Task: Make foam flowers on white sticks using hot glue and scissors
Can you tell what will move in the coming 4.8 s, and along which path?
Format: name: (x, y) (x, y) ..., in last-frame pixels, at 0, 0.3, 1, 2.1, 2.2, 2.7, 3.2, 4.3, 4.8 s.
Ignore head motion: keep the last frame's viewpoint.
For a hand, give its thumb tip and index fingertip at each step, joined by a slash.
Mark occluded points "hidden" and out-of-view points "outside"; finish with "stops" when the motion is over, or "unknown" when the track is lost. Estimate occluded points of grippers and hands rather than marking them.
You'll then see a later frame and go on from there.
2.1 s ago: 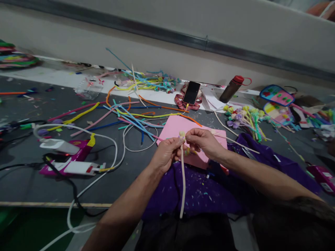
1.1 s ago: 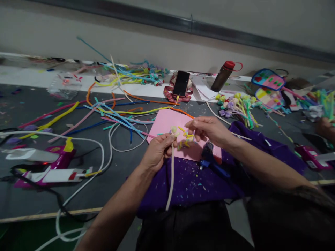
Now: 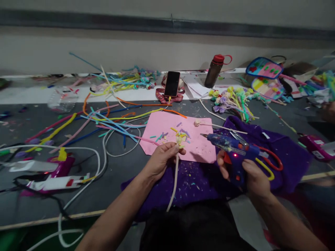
pale yellow flower on white stem: (176, 174) (175, 173) (174, 174) (173, 173) (173, 173) (173, 174) (173, 173) (170, 183) (154, 191)
blue hot glue gun: (236, 150) (215, 157) (206, 157) (204, 160) (205, 159) (205, 159) (214, 157) hidden hidden
left hand: (181, 148)/(182, 151) (175, 144)/(176, 150) (175, 146)/(176, 151) (175, 146)/(177, 152) (175, 146)/(177, 152) (176, 146)/(177, 152) (175, 145)/(175, 151) (180, 152)/(181, 159) (182, 157)/(183, 163)
right hand: (239, 161)/(222, 163) (214, 172)/(200, 173) (207, 174)/(207, 189) (205, 176)/(201, 180) (206, 175)/(202, 180) (205, 175)/(202, 180) (211, 172)/(208, 168) (187, 154)/(185, 155) (195, 152)/(194, 153)

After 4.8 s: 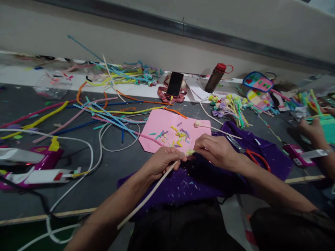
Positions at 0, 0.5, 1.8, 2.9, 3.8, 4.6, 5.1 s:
pale yellow flower on white stem: (156, 187) (151, 184) (169, 184) (169, 176) (168, 176) outside outside
left hand: (185, 155)/(186, 161) (185, 156)/(187, 162) (177, 144)/(179, 148) (179, 146)/(175, 150) (178, 149)/(174, 150) outside outside
right hand: (199, 151)/(197, 152) (196, 152)/(194, 153) (193, 158)/(187, 159) (186, 140)/(180, 135) (207, 160)/(201, 158) (260, 169)/(257, 160) (261, 166)/(258, 147)

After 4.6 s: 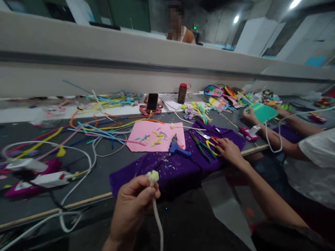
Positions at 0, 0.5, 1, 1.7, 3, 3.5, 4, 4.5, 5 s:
pale yellow flower on white stem: (156, 211) (152, 229) (149, 216) (157, 200) (164, 199) (163, 200) (162, 199) (163, 202) (163, 199)
scissors with red and yellow handles: (210, 143) (214, 137) (201, 151) (171, 184) (171, 187) (172, 187) (174, 185) (174, 186) (172, 189)
left hand: (155, 185)/(151, 186) (150, 190)/(149, 191) (145, 187)/(145, 188) (147, 179)/(148, 180) (156, 181)/(156, 178) (155, 180)/(154, 181) (152, 178)/(153, 177) (151, 177)/(153, 180) (153, 179)/(155, 181)
right hand: (217, 145)/(215, 140) (219, 144)/(216, 132) unknown

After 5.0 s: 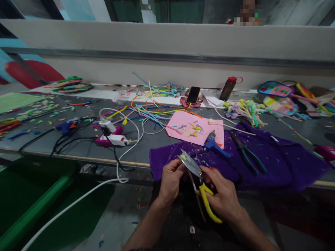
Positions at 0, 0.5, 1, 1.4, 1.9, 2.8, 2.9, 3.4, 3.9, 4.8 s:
pale yellow flower on white stem: (195, 188) (194, 187) (195, 188) (189, 191) (187, 192) (186, 194) (186, 194) (185, 195) (179, 193) (169, 183)
scissors with red and yellow handles: (203, 183) (203, 183) (204, 183) (216, 181) (208, 183) (210, 185) (210, 185) (210, 186) (218, 184) (214, 181)
left hand: (188, 164)/(188, 167) (187, 164)/(188, 165) (187, 163)/(187, 165) (183, 160)/(186, 162) (185, 163)/(189, 167) (185, 166)/(188, 171) (186, 166)/(188, 171) (185, 168)/(187, 171) (180, 160)/(183, 163) (181, 160)/(184, 163)
right hand: (201, 191)/(201, 169) (204, 189)/(201, 169) (206, 188)/(202, 169) (211, 190)/(210, 168) (205, 191)/(203, 169) (207, 192)/(205, 171) (207, 193)/(205, 171) (208, 192)/(205, 171) (211, 191)/(211, 169) (210, 190)/(208, 167)

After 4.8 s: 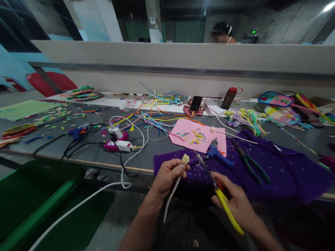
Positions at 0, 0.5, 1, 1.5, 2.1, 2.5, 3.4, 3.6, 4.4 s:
pale yellow flower on white stem: (174, 189) (175, 188) (178, 186) (189, 191) (204, 171) (208, 175) (209, 176) (209, 177) (207, 174)
scissors with red and yellow handles: (218, 188) (216, 189) (247, 178) (273, 158) (266, 159) stops
left hand: (185, 166)/(188, 170) (186, 166)/(188, 170) (187, 168)/(186, 167) (199, 173)/(198, 177) (200, 174)/(203, 175) (202, 178)/(206, 176) stops
right hand: (214, 197)/(211, 175) (213, 198)/(210, 175) (243, 185)/(244, 165) (268, 162)/(268, 151) (249, 167)/(244, 162) (216, 180)/(210, 167) (216, 178)/(212, 172) stops

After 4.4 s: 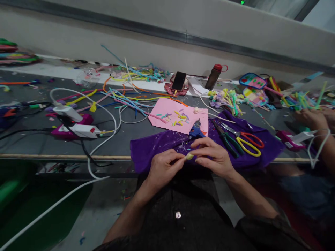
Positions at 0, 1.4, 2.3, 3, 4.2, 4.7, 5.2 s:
pale yellow flower on white stem: (189, 157) (180, 170) (178, 174) (176, 164) (177, 162) (172, 154) (187, 172)
left hand: (184, 160)/(187, 160) (171, 147)/(170, 148) (174, 150)/(174, 143) (171, 149)/(171, 148) (177, 156)/(175, 159) (169, 149)/(170, 149) (170, 149)/(172, 143)
right hand: (198, 160)/(193, 155) (173, 157)/(173, 161) (175, 153)/(175, 159) (175, 156)/(174, 160) (174, 156)/(171, 151) (172, 158)/(172, 159) (173, 153)/(172, 155)

